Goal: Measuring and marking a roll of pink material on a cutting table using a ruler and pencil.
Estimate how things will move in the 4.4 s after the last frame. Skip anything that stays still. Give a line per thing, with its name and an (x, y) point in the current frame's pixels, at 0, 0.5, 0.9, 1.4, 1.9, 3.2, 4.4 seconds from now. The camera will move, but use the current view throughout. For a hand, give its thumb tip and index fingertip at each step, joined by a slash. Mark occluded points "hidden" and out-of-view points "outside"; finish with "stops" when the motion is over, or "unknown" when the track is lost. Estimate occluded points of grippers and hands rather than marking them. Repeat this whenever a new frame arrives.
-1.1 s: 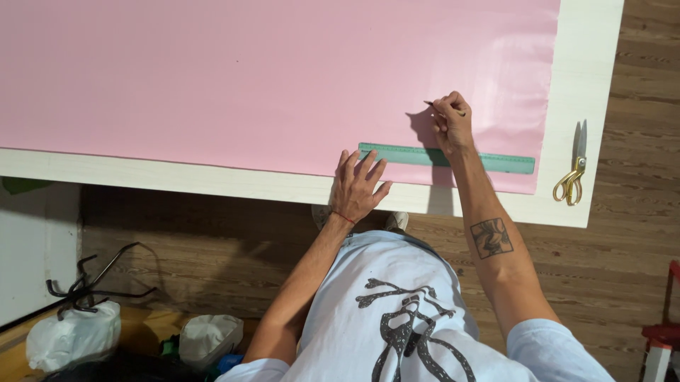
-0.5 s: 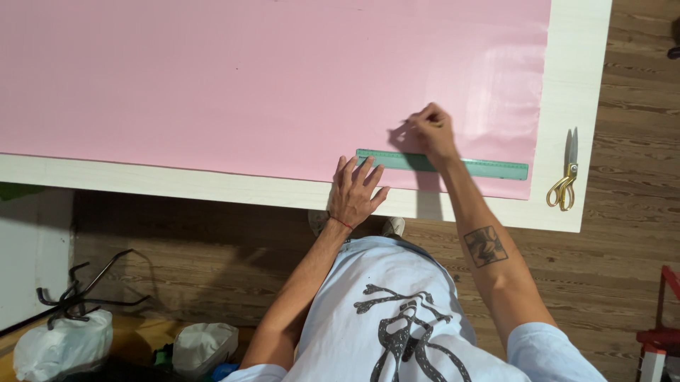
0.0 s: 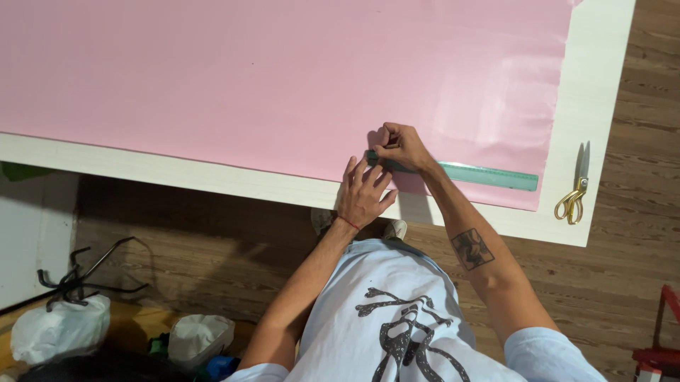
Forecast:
green plastic ruler: (452, 171) (451, 167) (450, 167) (416, 169) (326, 89) (330, 61) (332, 62)
short dark pencil: (390, 144) (390, 142) (390, 142) (442, 125) (441, 170) (456, 172) (457, 171)
left hand: (396, 189)/(387, 172) (394, 188)/(385, 171) (394, 188)/(385, 171) (363, 178)/(348, 150) (331, 97)/(308, 38) (325, 97)/(339, 22) (327, 97)/(339, 23)
right hand: (376, 147)/(389, 145) (374, 145)/(388, 143) (373, 145)/(388, 144) (437, 118)/(438, 117) (449, 157)/(447, 155) (463, 165)/(462, 164) (464, 163)/(464, 161)

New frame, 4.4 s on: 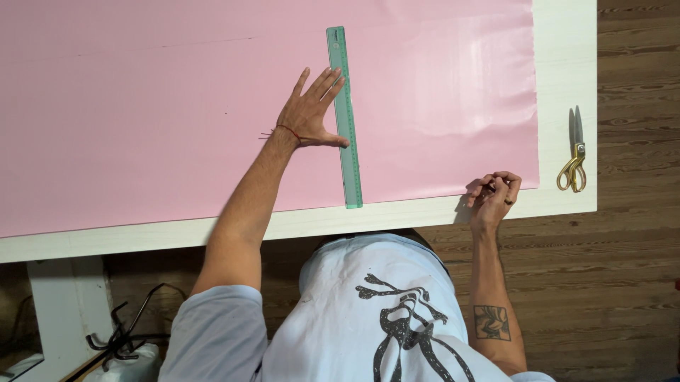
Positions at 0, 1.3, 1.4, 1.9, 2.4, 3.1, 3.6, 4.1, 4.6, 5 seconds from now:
short dark pencil: (493, 188) (495, 191) (502, 186) (436, 119) (381, 63) (361, 41) (359, 42) (360, 44) (363, 42) (365, 58)
right hand: (499, 179)/(498, 177) (496, 178)/(503, 174) (500, 174)/(509, 170) (422, 111)/(432, 108) (370, 59)/(375, 55) (353, 34)/(361, 35) (350, 35)/(359, 38) (350, 36)/(359, 40) (348, 33)/(356, 45) (354, 55)/(362, 61)

